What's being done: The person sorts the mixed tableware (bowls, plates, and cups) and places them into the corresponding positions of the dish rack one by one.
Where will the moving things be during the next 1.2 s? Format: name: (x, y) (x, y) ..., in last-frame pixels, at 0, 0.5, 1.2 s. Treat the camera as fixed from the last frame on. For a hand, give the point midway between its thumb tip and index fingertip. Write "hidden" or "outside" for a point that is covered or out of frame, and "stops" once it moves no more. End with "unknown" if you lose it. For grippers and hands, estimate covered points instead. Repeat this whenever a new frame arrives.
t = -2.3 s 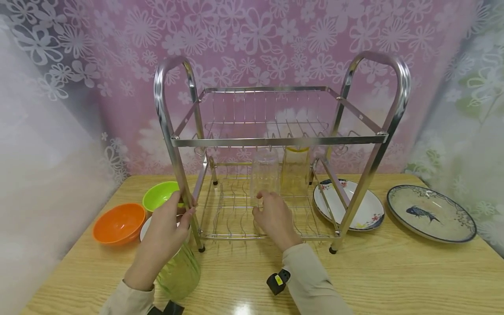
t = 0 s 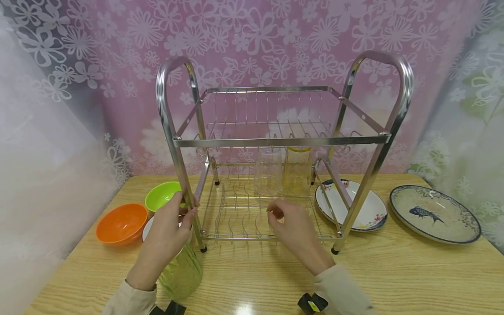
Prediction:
right hand: (273, 213) (302, 220) (378, 227)

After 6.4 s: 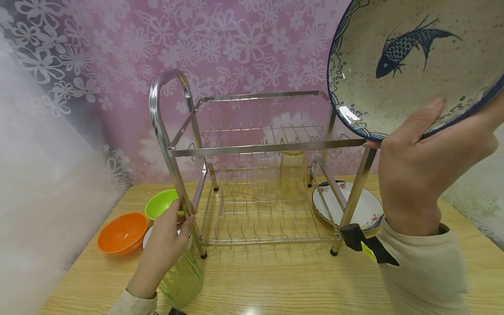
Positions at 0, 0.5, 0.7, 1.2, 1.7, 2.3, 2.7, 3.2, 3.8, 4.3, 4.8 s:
beige plate with blue fish design: hidden (377, 60) (362, 65) (330, 82) (325, 90) stops

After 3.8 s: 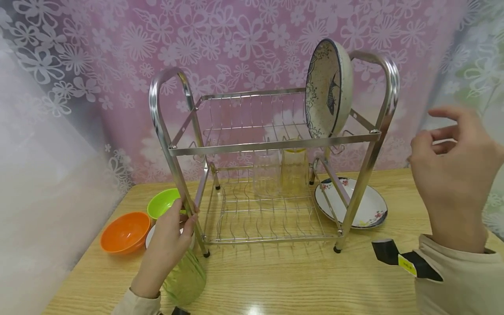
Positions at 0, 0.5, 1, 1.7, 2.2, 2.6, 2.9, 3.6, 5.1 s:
white plate with floral rim: (351, 203) (351, 203) (351, 203) (351, 203) (351, 203) (351, 203) (351, 204) (353, 202) (372, 196)
right hand: (432, 120) (419, 171) (401, 193) (395, 203) (382, 216) (366, 220) (365, 221) (365, 219) (392, 208)

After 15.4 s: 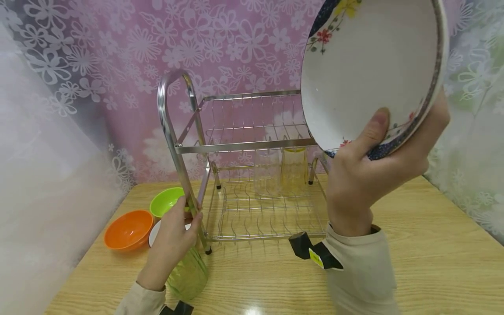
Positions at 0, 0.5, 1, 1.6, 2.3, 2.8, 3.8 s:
white plate with floral rim: hidden (330, 62) (315, 68) (312, 73) (306, 85) (305, 88) (310, 89)

